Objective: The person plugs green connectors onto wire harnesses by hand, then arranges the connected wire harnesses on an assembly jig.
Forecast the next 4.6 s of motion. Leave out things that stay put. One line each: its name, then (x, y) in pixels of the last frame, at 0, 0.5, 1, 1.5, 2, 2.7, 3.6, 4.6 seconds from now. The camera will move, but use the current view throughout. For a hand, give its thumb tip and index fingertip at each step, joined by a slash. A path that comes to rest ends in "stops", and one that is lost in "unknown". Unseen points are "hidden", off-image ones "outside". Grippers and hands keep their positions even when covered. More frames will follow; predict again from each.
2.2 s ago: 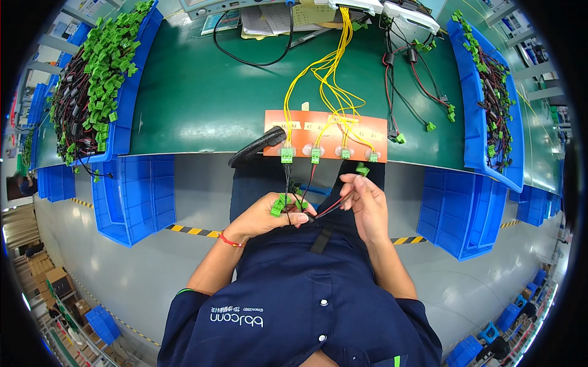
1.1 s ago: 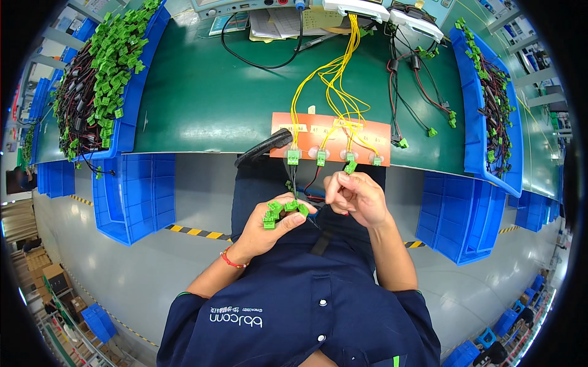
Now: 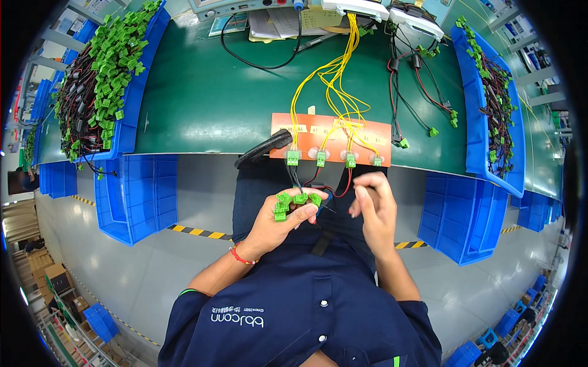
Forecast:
bunch of wire harnesses with green connectors: (286, 205) (279, 209) (288, 218) (286, 215) (239, 192) (278, 187) hidden (96, 52)
red and black wire harness with green connectors: (319, 188) (322, 201) (319, 197) (318, 189) (317, 193) (325, 218) hidden hidden
left hand: (317, 206)/(324, 197) (304, 205)/(314, 202) (306, 220)/(313, 214) (309, 217)/(319, 220) (254, 181)/(270, 170) (300, 183)/(312, 197) unknown
right hand: (356, 191)/(353, 183) (377, 184)/(367, 185) (383, 173)/(369, 176) (367, 222)/(357, 218) (407, 206)/(385, 206) (355, 188)/(338, 204) (488, 66)/(484, 44) unknown

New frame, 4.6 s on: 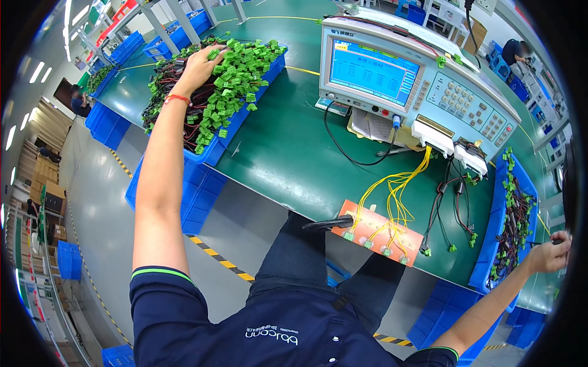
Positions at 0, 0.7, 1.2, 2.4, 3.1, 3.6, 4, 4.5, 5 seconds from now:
red and black wire harness with green connectors: (549, 243) (366, 276) (341, 277) (347, 254) (341, 269) (346, 269) (341, 270) (352, 268) (355, 263)
left hand: (225, 53)/(225, 47) (219, 76)/(219, 61) (337, 260)/(347, 264) (342, 263)/(347, 251) (343, 275)/(347, 270) (344, 268)/(347, 263) (337, 281)/(340, 274) (366, 274)/(372, 266) (368, 280)/(367, 282)

